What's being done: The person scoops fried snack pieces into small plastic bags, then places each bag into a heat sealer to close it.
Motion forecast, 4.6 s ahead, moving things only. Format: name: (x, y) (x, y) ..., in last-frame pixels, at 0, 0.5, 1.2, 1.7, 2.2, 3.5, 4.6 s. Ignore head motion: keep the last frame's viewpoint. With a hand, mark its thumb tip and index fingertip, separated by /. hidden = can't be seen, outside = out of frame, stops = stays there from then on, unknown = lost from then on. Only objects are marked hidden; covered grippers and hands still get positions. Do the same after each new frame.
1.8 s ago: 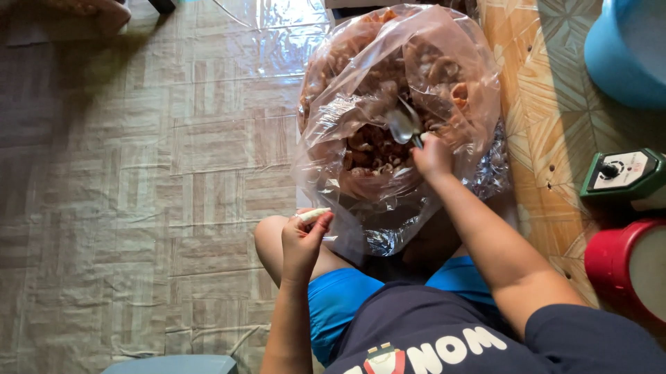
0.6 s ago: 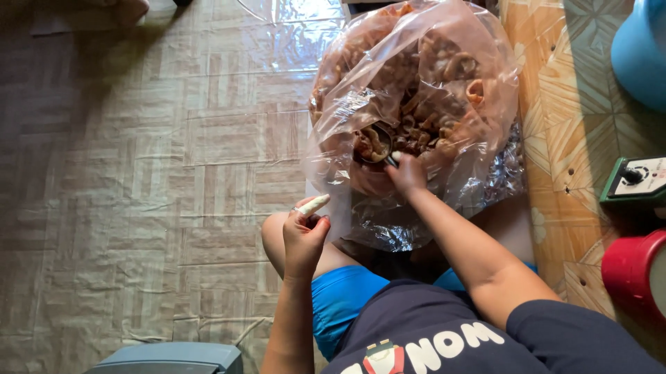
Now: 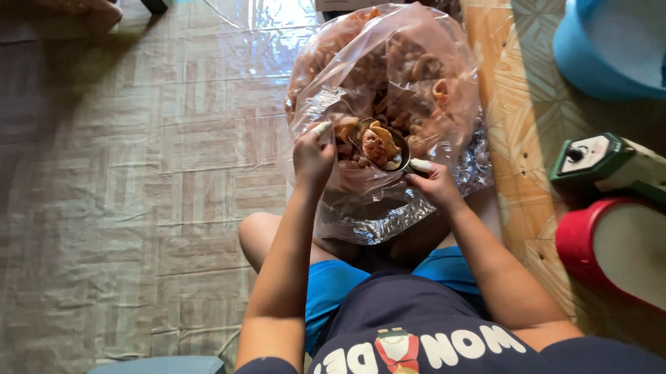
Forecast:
metal scoop: (388, 149) (420, 148) (401, 149) (396, 146) (393, 143) (376, 111) (374, 115)
small clear plastic bag: (338, 161) (375, 155) (372, 163) (376, 165) (376, 164) (343, 160) (377, 150)
left hand: (329, 146)/(330, 126) (373, 145)/(377, 123) (368, 151)/(376, 131) (370, 152)/(371, 131) (375, 158)/(372, 130) (332, 168)/(335, 160) (377, 152)/(361, 110)
right hand: (399, 178)/(403, 165) (443, 174)/(451, 167) (428, 162)/(434, 158) (421, 154)/(421, 146) (423, 138)/(420, 137) (374, 149)/(385, 134) (382, 133)/(373, 108)

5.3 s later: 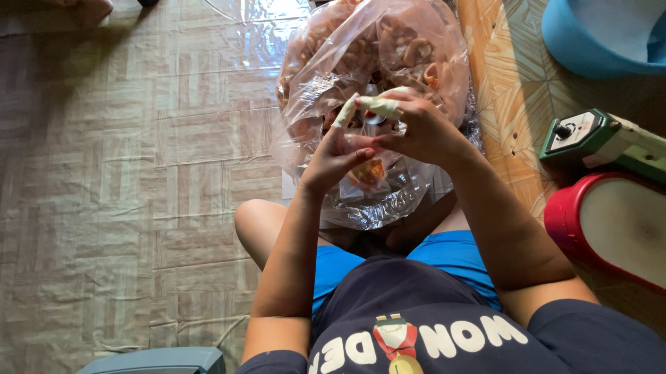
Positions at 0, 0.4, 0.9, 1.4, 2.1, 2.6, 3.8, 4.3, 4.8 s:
small clear plastic bag: (367, 162) (372, 175) (350, 173) (290, 198) (320, 178) (337, 179) (390, 160) (527, 163) outside
orange fried snack piece: hidden hidden hidden hidden (357, 131) (343, 161) hidden hidden hidden
left hand: (368, 154)/(348, 107) (368, 177)/(357, 117) (354, 177)/(344, 137) (293, 214)/(281, 188) (340, 203)/(307, 149) (357, 202)/(323, 140) (400, 184)/(387, 119) (528, 208)/(550, 111) outside
right hand: (368, 138)/(371, 111) (369, 135)/(385, 128) (349, 148)/(352, 134) (335, 161)/(336, 153) (369, 125)/(368, 114) (363, 148)/(359, 129) (396, 173)/(404, 159) (619, 172)/outside outside

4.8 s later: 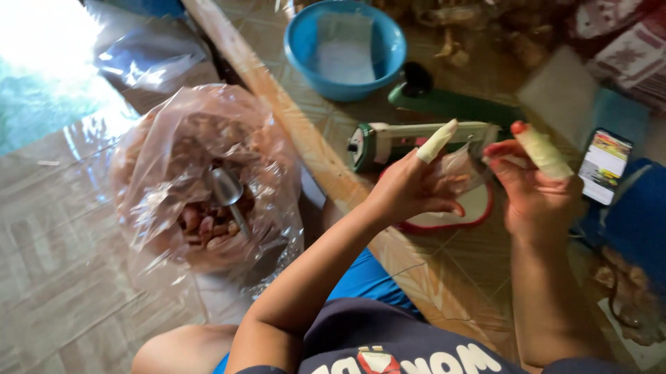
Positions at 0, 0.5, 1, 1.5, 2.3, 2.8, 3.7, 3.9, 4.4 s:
small clear plastic bag: (455, 175) (472, 167) (467, 159) (382, 132) (461, 168) (457, 170) stops
left hand: (458, 218)/(454, 126) (462, 160)/(468, 129) (446, 147)/(451, 115) (324, 139)/(311, 116) (410, 121)/(414, 109) (421, 105)/(404, 101) (440, 95)/(456, 53) (439, 93)/(457, 51) (434, 86)/(453, 48)
right hand: (496, 165)/(520, 130) (507, 167)/(531, 131) (510, 150)/(535, 120) (383, 83)/(344, 80) (460, 118)/(448, 112) (447, 113)/(451, 117) (445, 107)/(447, 110) (447, 105)/(450, 110) (441, 108)/(438, 110)

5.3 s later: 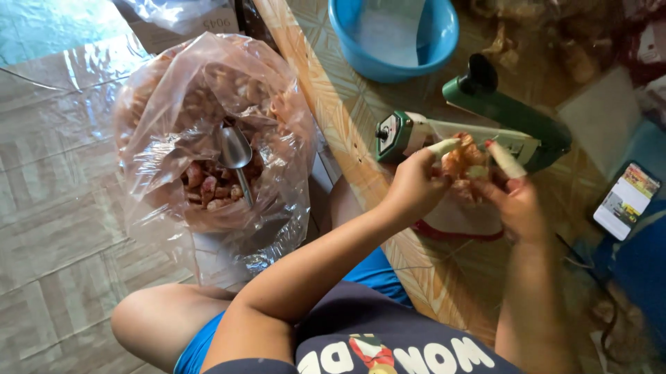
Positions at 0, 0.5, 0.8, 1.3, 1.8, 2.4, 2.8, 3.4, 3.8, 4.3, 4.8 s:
metal scoop: (236, 152) (236, 152) (236, 152) (236, 152) (236, 152) (224, 160) (228, 167) (225, 186) (226, 190) (212, 204) (220, 199)
small clear plastic bag: (466, 166) (478, 212) outside hidden hidden hidden hidden hidden hidden hidden hidden
small clear plastic bag: hidden (396, 27) (401, 22) (398, 22) (180, 100) (105, 289) (128, 285) (142, 277) (137, 280) (133, 278) (117, 284)
left hand: (445, 182)/(448, 154) (401, 107)/(402, 90) (411, 76)/(414, 60) (389, 40)/(393, 37) (186, 98)/(154, 73) (109, 286)/(81, 278) (134, 264)/(121, 265) (141, 275)/(130, 260) (137, 269)/(118, 256) (135, 273)/(114, 256) (123, 269)/(111, 262)
right hand: (478, 188)/(490, 148) (514, 226)/(507, 217) (640, 73)/(629, 55) (661, 154)/(652, 115) (284, 192)/(273, 177) (247, 185)/(246, 180) (255, 170)/(254, 170) (253, 179)/(252, 180) (253, 191)/(252, 186) (249, 208)/(247, 201) (249, 205)/(249, 200)

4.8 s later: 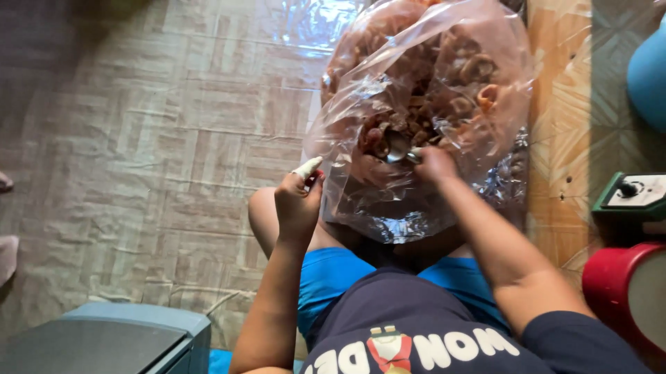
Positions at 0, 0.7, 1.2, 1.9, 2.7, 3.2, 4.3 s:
metal scoop: (396, 146) (381, 143) (385, 141) (428, 137) (452, 136) (450, 141) (466, 146)
small clear plastic bag: (324, 189) (327, 184) (324, 189) (388, 146) (415, 154) (414, 156) (401, 168)
left hand: (327, 176)/(323, 166) (320, 175)/(319, 167) (320, 179)/(314, 162) (394, 131)/(394, 127) (420, 135)/(412, 116) (417, 141)/(415, 119) (421, 143)/(408, 124)
right hand: (419, 166)/(420, 161) (408, 159)/(411, 154) (404, 165)/(404, 152) (435, 170)/(443, 150) (455, 171)/(465, 156) (451, 178)/(462, 160) (476, 185)/(486, 165)

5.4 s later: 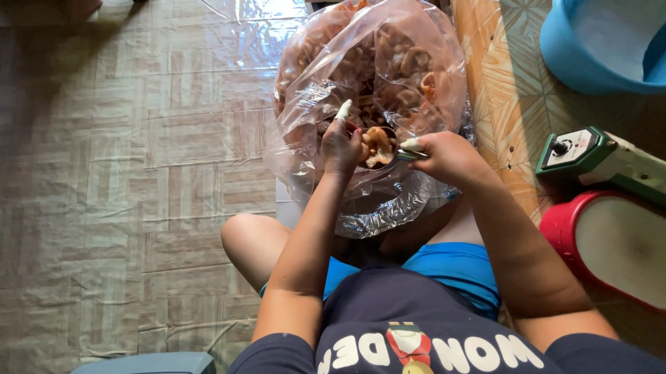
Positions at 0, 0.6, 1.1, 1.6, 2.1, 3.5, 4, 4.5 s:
metal scoop: (383, 148) (384, 143) (396, 124) (368, 146) hidden (473, 120) stops
small clear plastic bag: (358, 166) (363, 159) (342, 133) (341, 158) (376, 152) outside outside outside
left hand: (362, 130)/(357, 130) (361, 132)/(356, 124) (335, 126)/(332, 126) (331, 141)/(330, 140) (341, 106)/(337, 97) outside outside (648, 138)/(653, 93)
right hand: (407, 169)/(420, 163) (408, 155)/(411, 140) (424, 143)/(434, 139) (370, 152)/(379, 139) (392, 128)/(389, 109) outside outside outside

